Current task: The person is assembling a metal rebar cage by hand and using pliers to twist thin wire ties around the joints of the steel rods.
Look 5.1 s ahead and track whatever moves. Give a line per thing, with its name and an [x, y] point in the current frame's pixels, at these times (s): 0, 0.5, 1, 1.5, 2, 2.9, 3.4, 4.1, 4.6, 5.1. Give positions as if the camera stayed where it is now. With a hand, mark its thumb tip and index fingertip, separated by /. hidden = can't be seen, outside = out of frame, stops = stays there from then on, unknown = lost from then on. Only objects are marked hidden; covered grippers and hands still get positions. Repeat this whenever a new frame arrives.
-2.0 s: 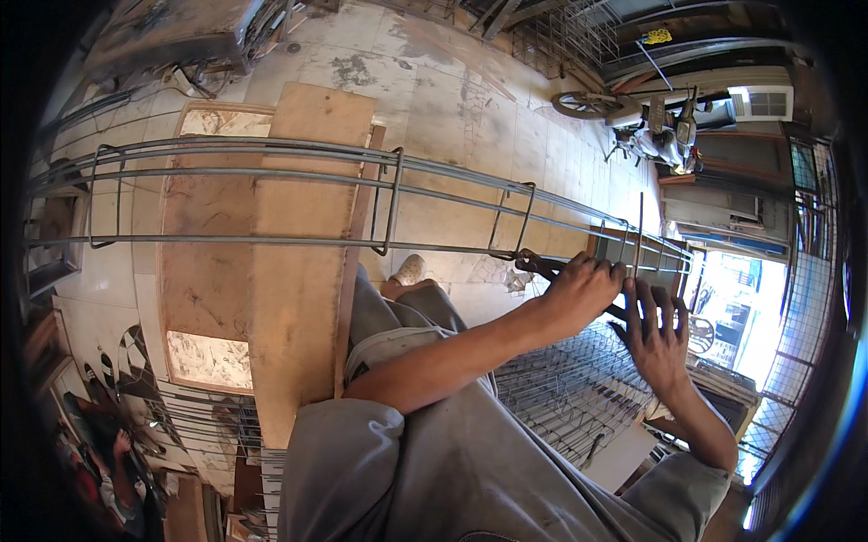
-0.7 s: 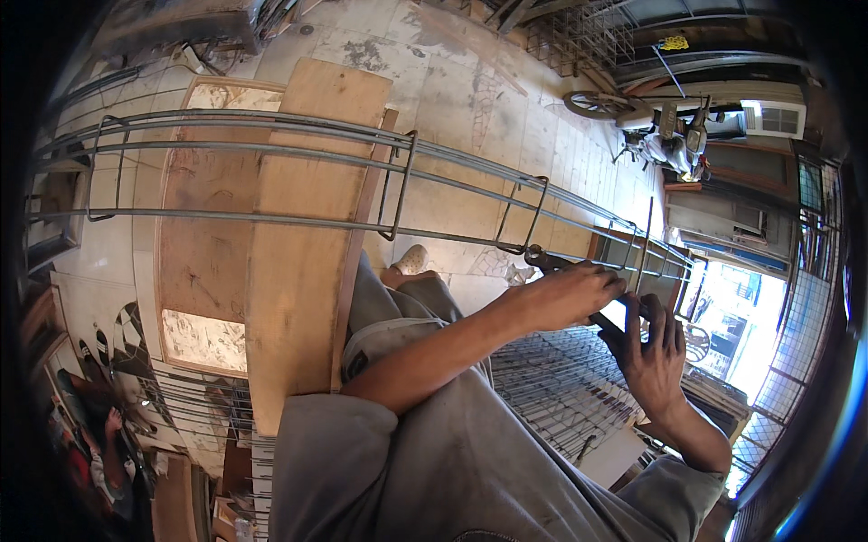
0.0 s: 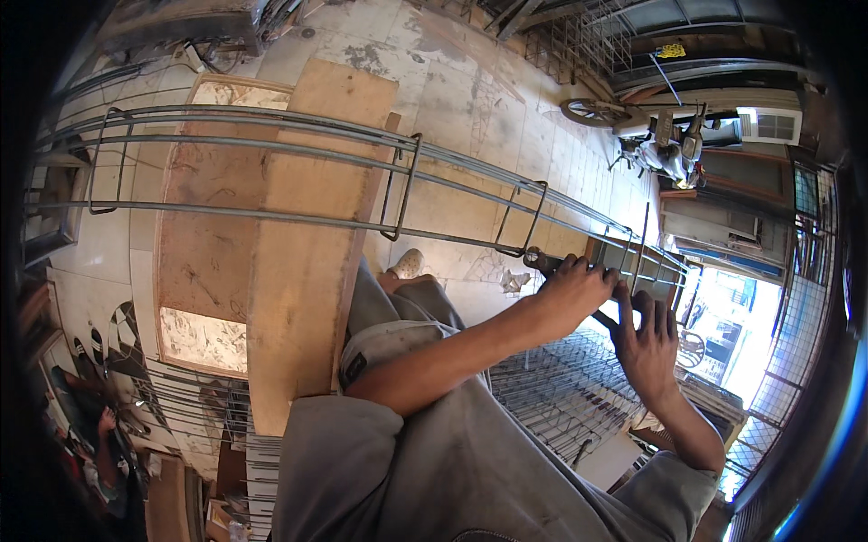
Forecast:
black pliers with orange bands: [582, 293] [577, 315] [530, 378] [560, 367] [587, 275] [584, 275] [583, 284] [575, 303] [532, 335] [389, 318]
thin tie wire: hidden hidden hidden hidden [455, 250] [475, 225] [483, 235] [479, 228] [463, 216] [400, 249]
left hand: [581, 306]/[605, 271] [578, 273]/[560, 263] [566, 324]/[547, 327] [426, 312]/[458, 313] [501, 257]/[486, 243] [509, 249]/[504, 250] [514, 253]/[507, 258] [517, 251]/[508, 253] [499, 236]/[498, 246] [353, 398]/[352, 376]
right hand: [613, 327]/[626, 286] [606, 331]/[588, 341] [546, 404]/[539, 388] [578, 398]/[562, 387] [610, 310]/[608, 294] [607, 308]/[608, 269] [614, 296]/[609, 305] [607, 312]/[582, 316] [544, 351]/[531, 351] [400, 347]/[398, 324]

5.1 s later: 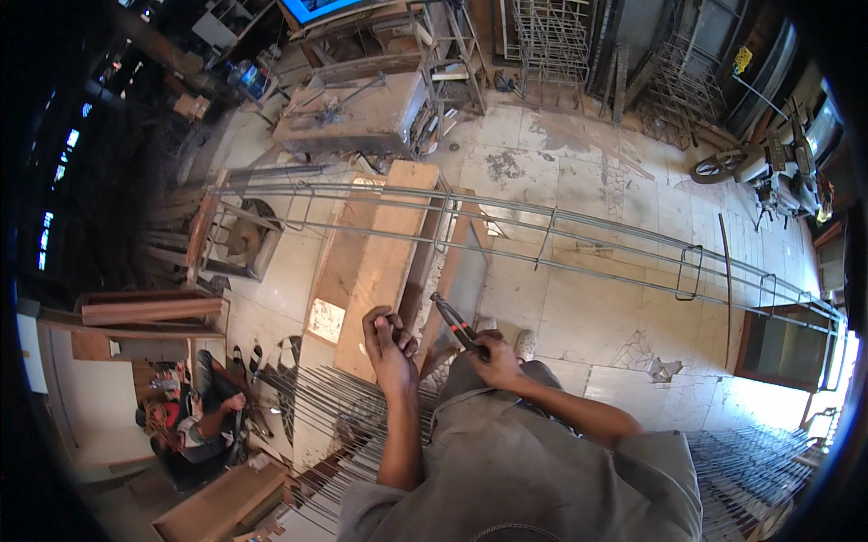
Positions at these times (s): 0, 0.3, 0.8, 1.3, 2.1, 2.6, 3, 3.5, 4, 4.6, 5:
black pliers with orange bands: [458, 328] [431, 328] [405, 340] [414, 341] stops
thin wooden measuring stick: [728, 285] [728, 285] [728, 285] [728, 285] [703, 309] [619, 282] [616, 280] [615, 280] [620, 280] [540, 260] [512, 236]
rectangular steel stirrup: [446, 221] [446, 221] [446, 221] [446, 221] [446, 221] [446, 221] [446, 221] [446, 221] [446, 221] [422, 226] [416, 222]
thin tie wire: [443, 258] [403, 267] [336, 281] hidden hidden hidden hidden hidden hidden hidden hidden
left hand: [377, 317]/[386, 312] [353, 341]/[363, 335] [339, 310]/[353, 308] [431, 215]/[442, 201] [419, 210]/[422, 194] [411, 209]/[419, 195] [414, 209]/[419, 193] [416, 209]/[421, 192] [415, 208]/[420, 193] [428, 211]/[416, 200] [419, 202]/[413, 193]
right hand: [469, 358]/[474, 343] [435, 361]/[442, 345] [411, 354]/[412, 334] [471, 376]/[478, 358] [691, 306]/[689, 292] [642, 301]/[638, 283] [636, 297]/[631, 278] [638, 296]/[633, 279] [638, 297]/[634, 278] [568, 275]/[556, 257] [548, 263]/[546, 249]

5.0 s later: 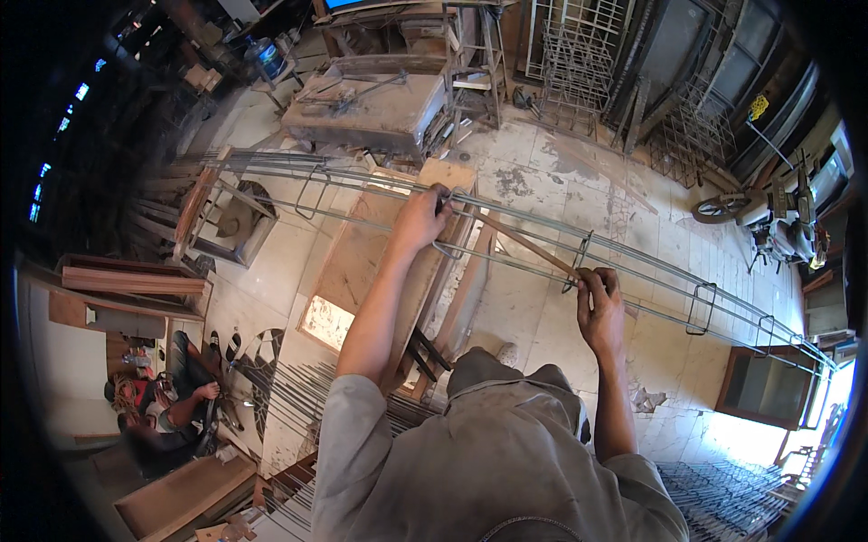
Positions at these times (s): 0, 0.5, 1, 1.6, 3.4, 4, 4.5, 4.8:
thin wooden measuring stick: [545, 255] [500, 249] [485, 286] [487, 276] [510, 154] [504, 185] [508, 175] [551, 160]
rectangular steel stirrup: [449, 226] [453, 219] [452, 215] [448, 215] [432, 192] [362, 190] [351, 189] [363, 197]
left hand: [451, 206]/[445, 195] [454, 205]/[453, 195] [461, 210]/[460, 202] [459, 208]/[456, 200] [438, 179]/[437, 175] [368, 179]/[368, 175] [355, 176]/[355, 170] [368, 184]/[364, 177]
right hand: [581, 287]/[581, 273] [517, 245]/[519, 216] [498, 271]/[518, 272] [498, 269]/[516, 272] [529, 200]/[529, 226] [522, 218]/[522, 241] [525, 200]/[520, 205] [553, 198]/[564, 175]

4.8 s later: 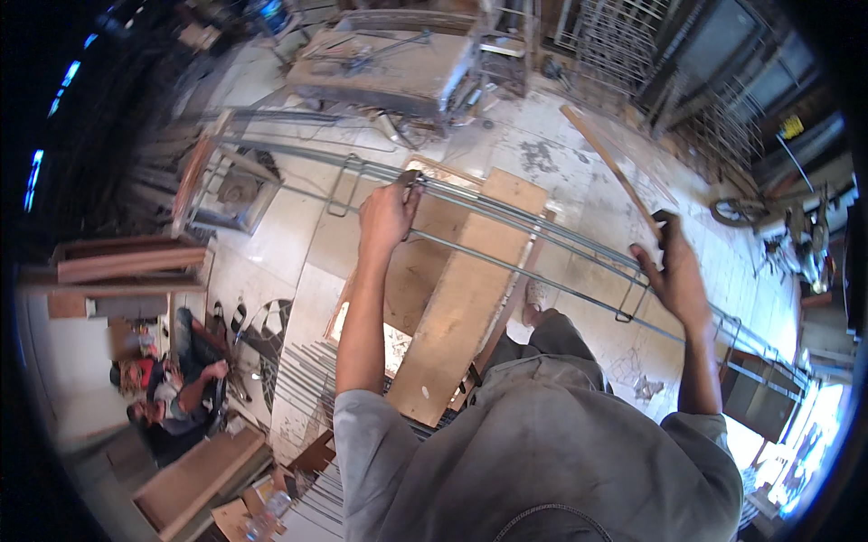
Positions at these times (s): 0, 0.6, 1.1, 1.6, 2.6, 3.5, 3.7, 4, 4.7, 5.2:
thin wooden measuring stick: [637, 201] [521, 273] [535, 271] [533, 272] [536, 273] [529, 277] [529, 277] [530, 277] [543, 284] [530, 279]
rectangular steel stirrup: [411, 206] [418, 203] [418, 210] [443, 215] [456, 218] stops
thin tie wire: hidden hidden hidden hidden hidden [440, 284] [421, 291] [390, 301] [397, 299] [402, 298]
left hand: [416, 188]/[407, 176] [395, 209]/[389, 202] [401, 222]/[392, 208] [422, 235]/[419, 216] [435, 238]/[424, 228] [457, 306]/[431, 287] [460, 308]/[434, 287] [464, 313]/[440, 294] [463, 306]/[434, 293] [464, 305]/[437, 291]
right hand: [636, 248]/[649, 222] [542, 296]/[536, 273] [551, 294]/[548, 269] [556, 291]/[550, 273] [544, 288]/[552, 277] [540, 288]/[548, 282] [540, 289]/[547, 282] [540, 289]/[546, 284] [552, 294]/[558, 288] [531, 288]/[539, 282]

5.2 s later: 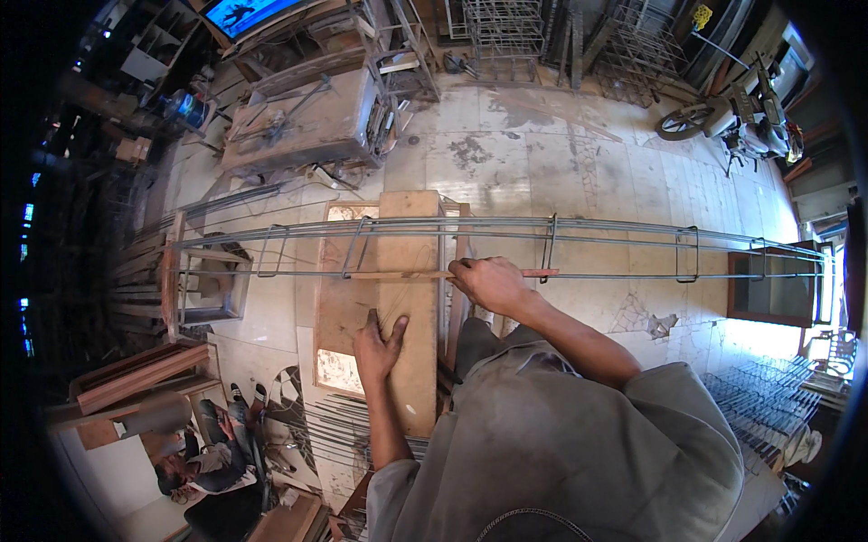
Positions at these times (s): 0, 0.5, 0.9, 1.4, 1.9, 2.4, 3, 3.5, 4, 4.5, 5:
thin wooden measuring stick: [452, 275] [470, 277] [450, 277] [440, 277] stops
thin tie wire: [350, 331] [314, 283] hidden hidden hidden hidden hidden hidden [301, 267] stops
left hand: [403, 319]/[381, 314] [322, 297]/[321, 303] [342, 277]/[338, 272] [332, 277]/[332, 273] [352, 240]/[346, 240] [338, 243]/[334, 243] [337, 243]/[333, 241] [341, 257]/[339, 256] stops
right hand: [455, 283]/[463, 274] [478, 285]/[479, 272] [458, 287]/[453, 270] [441, 286]/[442, 270] [447, 285]/[447, 269] [455, 285]/[444, 269] stops

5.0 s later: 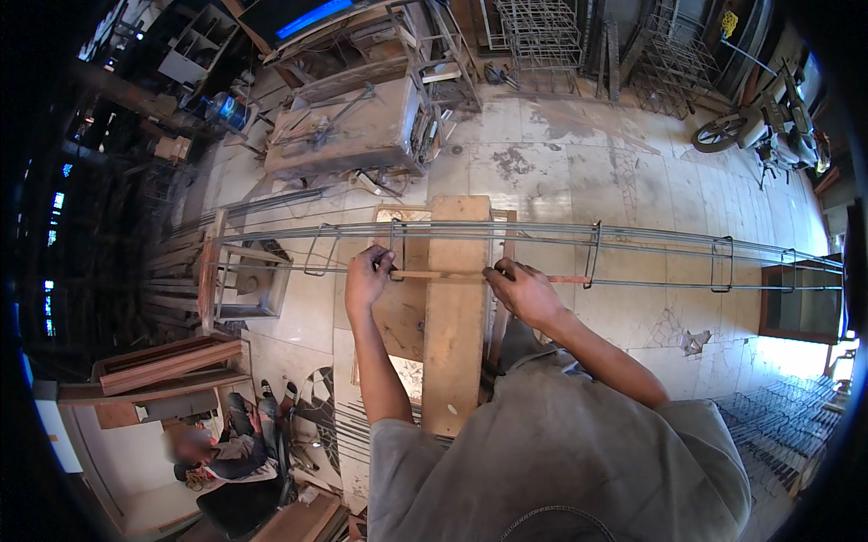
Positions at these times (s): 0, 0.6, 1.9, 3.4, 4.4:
thin wooden measuring stick: [488, 276] [488, 276] [461, 338] [491, 393] [405, 382]
thin tie wire: [347, 263] hidden hidden [290, 383] hidden
left hand: [390, 255]/[387, 256] [389, 256]/[387, 257] [330, 386]/[332, 377] [320, 420]/[333, 420] [305, 369]/[313, 359]
right hand: [499, 291]/[489, 273] [499, 291]/[491, 273] [473, 346]/[459, 334] [490, 397]/[494, 385] [324, 401]/[327, 385]

